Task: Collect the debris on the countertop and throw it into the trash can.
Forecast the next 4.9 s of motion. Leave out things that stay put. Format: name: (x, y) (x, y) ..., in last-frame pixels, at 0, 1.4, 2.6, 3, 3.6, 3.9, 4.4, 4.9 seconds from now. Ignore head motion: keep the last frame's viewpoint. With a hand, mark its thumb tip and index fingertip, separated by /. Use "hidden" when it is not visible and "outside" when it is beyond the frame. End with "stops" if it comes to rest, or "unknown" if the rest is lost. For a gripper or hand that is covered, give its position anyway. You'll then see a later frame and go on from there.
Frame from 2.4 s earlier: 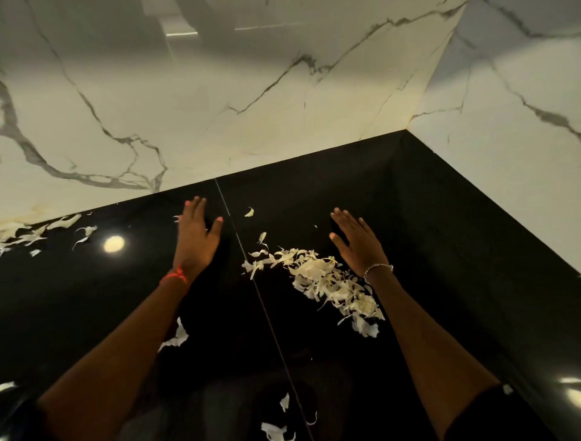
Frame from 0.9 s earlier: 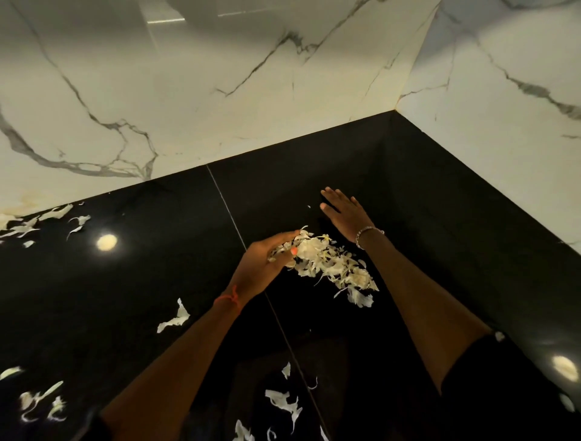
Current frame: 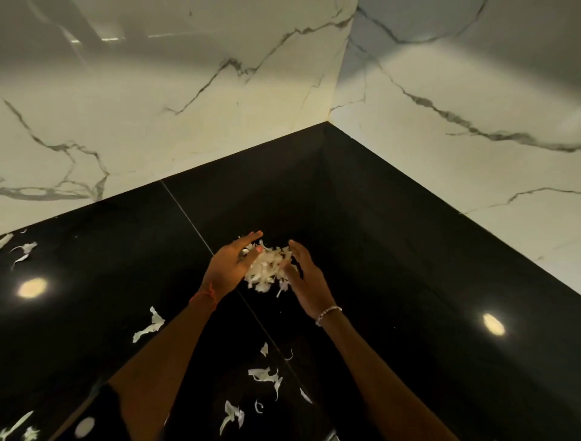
pile of garlic peels: (267, 268) (262, 319) hidden outside outside outside hidden hidden
left hand: (261, 245)/(263, 228) (252, 268)/(270, 260) unknown
right hand: (281, 260)/(290, 241) (270, 275)/(259, 274) unknown

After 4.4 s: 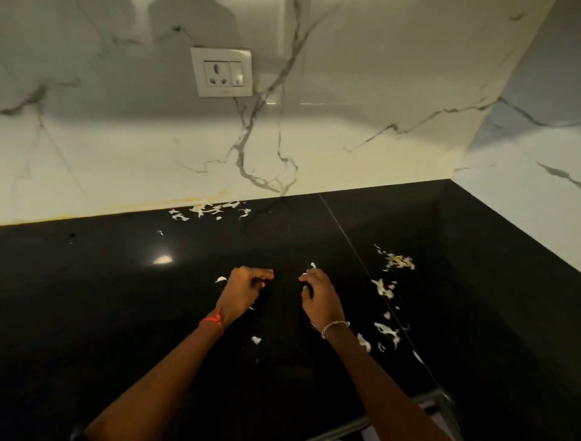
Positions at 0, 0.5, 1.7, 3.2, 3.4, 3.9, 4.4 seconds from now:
bunch of white garlic peels: (209, 210) (209, 210) (236, 211) (254, 224) (252, 223) (246, 225) (266, 230)
left hand: (261, 283)/(271, 275) (189, 234)/(177, 224) (220, 210)/(216, 196) (266, 205)/(271, 200) (262, 198)/(266, 192) (234, 206)/(241, 200) (250, 213)/(252, 199)
right hand: (305, 285)/(300, 273) (272, 233)/(283, 217) (265, 232)/(280, 218) (265, 232)/(280, 217) (265, 232)/(280, 217) (265, 232)/(280, 217) (278, 231)/(286, 220)

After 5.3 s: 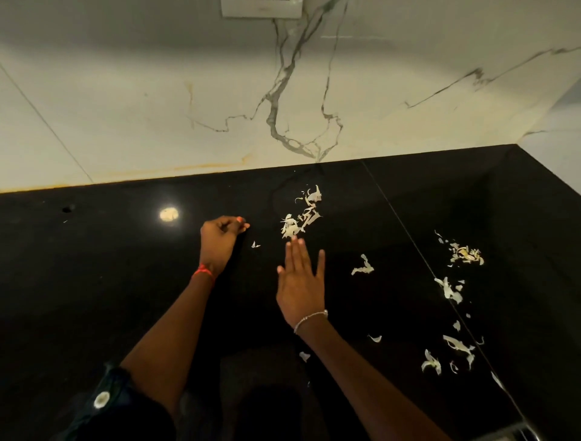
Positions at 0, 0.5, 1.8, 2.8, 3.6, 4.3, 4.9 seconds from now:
bunch of white garlic peels: (300, 216) (300, 216) (300, 216) (309, 211) (331, 220) (385, 273) (396, 280)
left hand: (238, 220)/(246, 219) (236, 219)/(243, 221) (238, 221)/(241, 218) (253, 226)/(251, 206) stops
right hand: (281, 263)/(287, 240) (290, 267)/(299, 243) (289, 365)/(282, 323) (286, 226)/(309, 203) (292, 189)/(307, 176) (281, 266)/(299, 238) (303, 254)/(321, 230)

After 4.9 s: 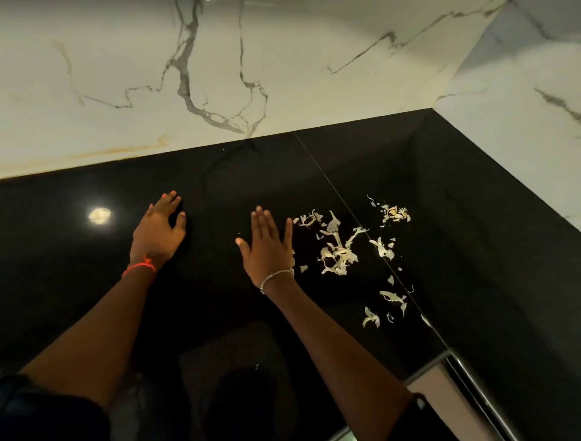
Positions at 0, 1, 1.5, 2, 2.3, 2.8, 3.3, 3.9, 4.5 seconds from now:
bunch of white garlic peels: (334, 247) (346, 254) (346, 260) (350, 254) (349, 252) (349, 252) (347, 259) (354, 266) (346, 275)
left hand: (182, 213)/(178, 193) (248, 228)/(212, 214) (315, 241)/(277, 219) (312, 239)/(278, 218) (312, 237)/(279, 215) (312, 236)/(279, 214) (313, 237)/(280, 214) (302, 237)/(278, 216) (301, 237)/(287, 217)
right hand: (240, 236)/(256, 208) (363, 278)/(383, 258) (404, 226)/(418, 210) (395, 232)/(392, 212) (373, 205)/(384, 189) (360, 198)/(367, 183) (348, 218)/(341, 197) (382, 230)/(359, 232) (407, 255)/(412, 240)

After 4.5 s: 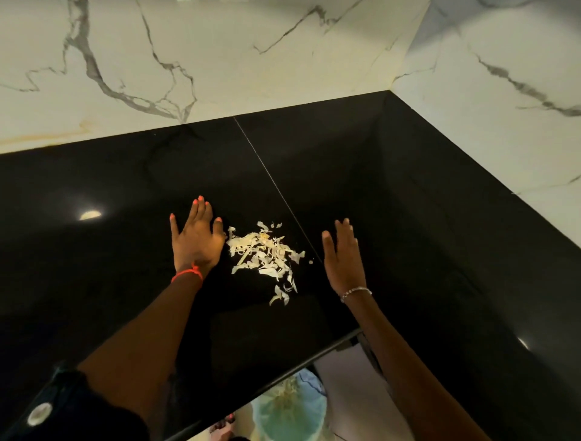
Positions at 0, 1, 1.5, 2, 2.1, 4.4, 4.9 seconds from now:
bunch of white garlic peels: (265, 255) (290, 269) (290, 273) (291, 279) (286, 280) hidden (290, 404)
left hand: (216, 217)/(205, 198) (253, 251)/(255, 228) (258, 254)/(258, 230) stops
right hand: (324, 232)/(336, 218) (318, 262)/(324, 241) (270, 229)/(270, 208) (309, 249)/(307, 236) (295, 261)/(295, 242) unknown

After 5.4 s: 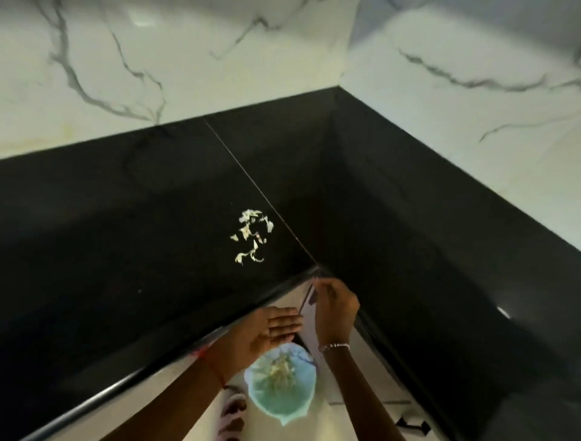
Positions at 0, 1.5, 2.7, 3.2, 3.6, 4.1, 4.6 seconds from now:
small handful of garlic peel scraps: (251, 235) (244, 259) (201, 273) (201, 270) (199, 271) (250, 351) hidden
few small garlic peel flakes: hidden hidden (201, 264) (201, 264) (212, 261) (235, 266) (243, 271)
left hand: (278, 314)/(297, 314) (218, 261)/(239, 263) (194, 252)/(222, 241) (196, 249)/(217, 234) (195, 249)/(215, 235) (266, 330)/(287, 339) unknown
right hand: (319, 285)/(309, 284) (252, 269)/(236, 251) (214, 241)/(201, 236) (240, 221)/(229, 215) (236, 264)/(255, 239) (258, 260)/(245, 260) (285, 267)/(263, 264)

